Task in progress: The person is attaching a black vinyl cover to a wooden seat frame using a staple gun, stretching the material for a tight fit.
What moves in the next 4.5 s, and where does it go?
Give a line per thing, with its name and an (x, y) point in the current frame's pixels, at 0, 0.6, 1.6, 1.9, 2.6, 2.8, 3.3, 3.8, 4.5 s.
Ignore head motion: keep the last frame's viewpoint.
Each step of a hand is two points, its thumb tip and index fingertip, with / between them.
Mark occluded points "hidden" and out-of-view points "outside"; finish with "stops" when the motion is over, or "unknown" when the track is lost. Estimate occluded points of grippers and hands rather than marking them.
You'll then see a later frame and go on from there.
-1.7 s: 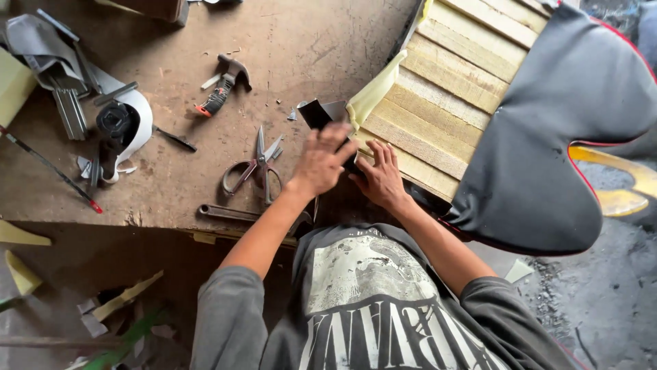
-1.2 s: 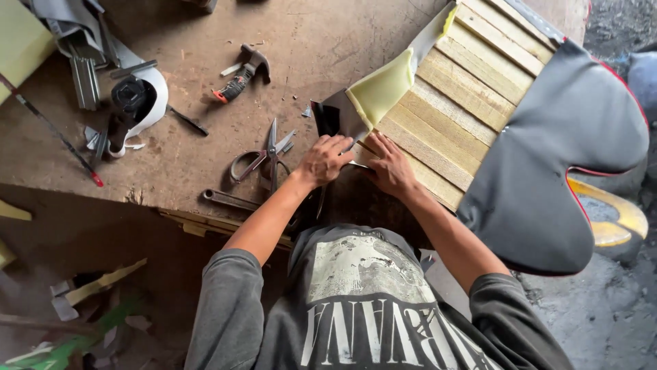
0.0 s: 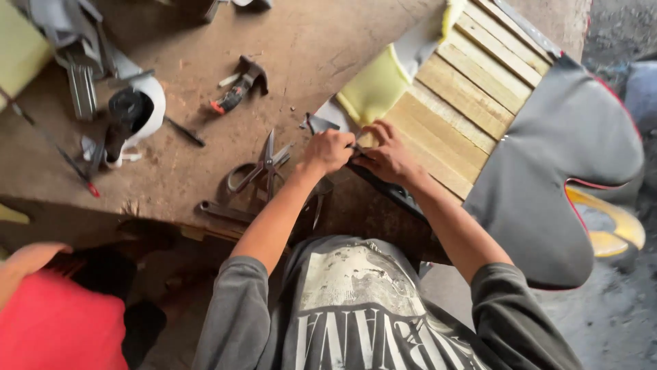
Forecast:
metal staple gun with orange grip: (316, 200) (320, 179) (343, 158) (352, 166) (364, 182) (362, 174) (375, 179) (387, 188) (332, 192)
left hand: (346, 147)/(342, 152) (320, 221)/(307, 188) (338, 177)/(325, 185) (347, 182)/(327, 192) (353, 197)/(335, 202) (352, 190)/(334, 198) (362, 192)/(347, 201) (371, 200)/(354, 208) (322, 218)/(312, 206)
right hand: (352, 161)/(367, 158) (347, 143)/(363, 147) (349, 146)/(360, 150) (349, 149)/(359, 153) (364, 166)/(372, 161) stops

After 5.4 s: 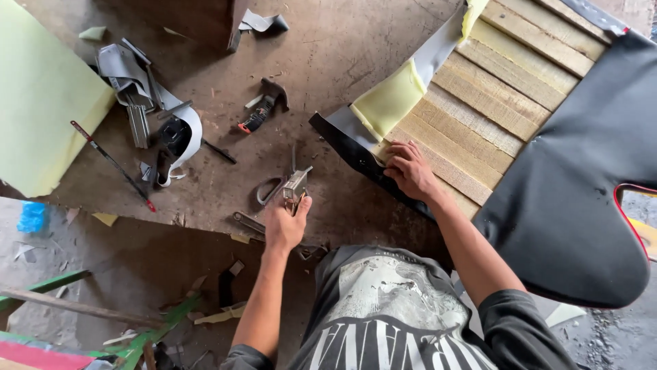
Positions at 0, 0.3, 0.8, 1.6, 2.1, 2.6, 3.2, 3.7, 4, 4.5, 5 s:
metal staple gun with orange grip: (295, 190) (280, 190) (385, 200) (367, 222) stops
claw hammer with black and orange handle: (263, 106) (263, 106) (263, 106) (263, 106) (264, 113) (351, 178) (360, 183) (360, 179) (367, 178) (381, 196) (326, 180)
left hand: (313, 201)/(300, 205) (293, 195)/(280, 198) (388, 210)/(374, 211) (294, 155)/(284, 140) (269, 127)/(252, 122) (358, 188)/(348, 188) (360, 190)/(354, 199) (362, 193)/(353, 198) (367, 192)/(358, 200) (380, 204)/(365, 208) (318, 193)/(305, 178)
right hand: (381, 172)/(388, 167) (380, 172)/(386, 167) (381, 171)/(385, 167) (378, 173)/(388, 164) (379, 168)/(390, 166) (380, 167)/(391, 165) (381, 166)/(391, 165) (380, 166)/(389, 157) (386, 158)/(388, 149) (385, 160)/(385, 149) (521, 186)/(526, 178)

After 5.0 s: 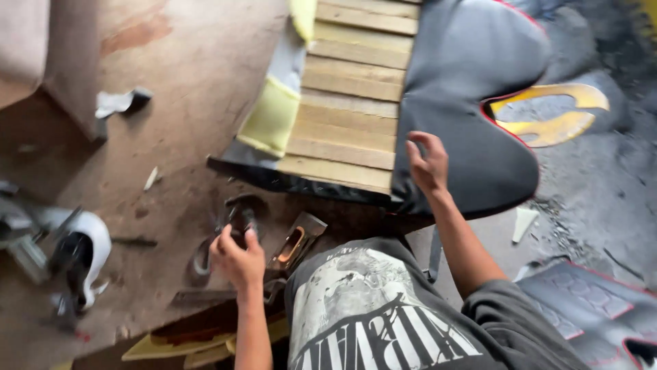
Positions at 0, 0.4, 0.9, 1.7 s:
claw hammer with black and orange handle: (242, 218) (255, 222) stops
left hand: (248, 232)/(226, 225) (331, 211)/(332, 206) (391, 221)/(388, 215) (260, 182)/(249, 191)
right hand: (410, 143)/(411, 135) (465, 204)/(487, 196) (391, 204)/(391, 183) (541, 165)/(530, 169)

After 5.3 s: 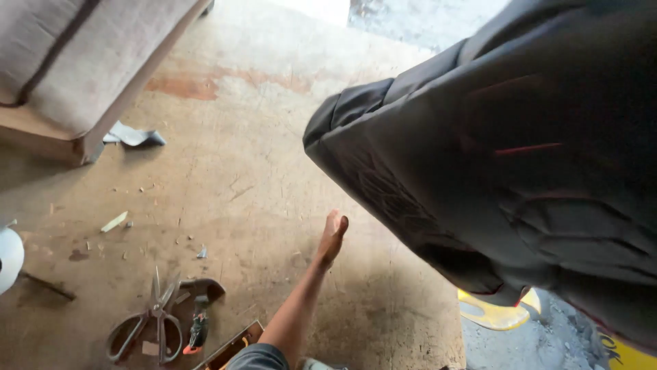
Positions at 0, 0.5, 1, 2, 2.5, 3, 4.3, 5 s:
black vinyl seat with red piping and wooden frame: hidden (596, 267) (514, 332) (489, 311) (459, 268) (390, 274) (403, 267) (406, 262)
left hand: (346, 214)/(336, 210) (373, 208)/(364, 170) (362, 251)/(344, 207) (317, 268)/(310, 264) (371, 170)/(354, 168) (404, 167)/(383, 163) (432, 198)/(416, 185) (427, 187)/(417, 186)

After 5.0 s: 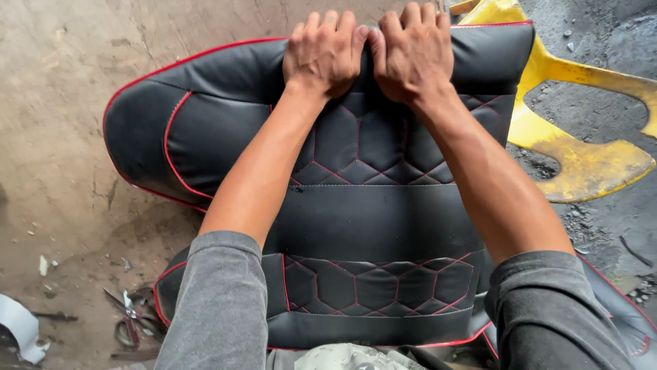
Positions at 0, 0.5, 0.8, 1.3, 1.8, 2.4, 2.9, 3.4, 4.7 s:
black vinyl seat with red piping and wooden frame: (344, 200) (338, 191) (336, 186) (332, 180) (323, 227) (341, 231) (316, 209) (318, 188) (329, 172)

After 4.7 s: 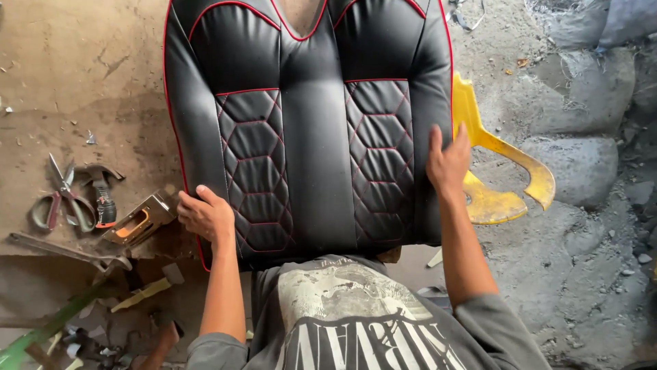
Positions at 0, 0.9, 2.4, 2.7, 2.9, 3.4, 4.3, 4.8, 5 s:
black vinyl seat with red piping and wooden frame: (311, 118) (313, 111) (324, 145) (362, 216) (373, 214) (169, 243) (301, 140) (299, 147) (297, 147)
right hand: (434, 132)/(460, 128) (433, 59)/(447, 69) (454, 153)/(459, 125) (490, 177)/(539, 98) outside/(441, 350) (162, 358)/(119, 315) (294, 256)/(265, 233) (262, 228)/(273, 216) (263, 228)/(269, 225)

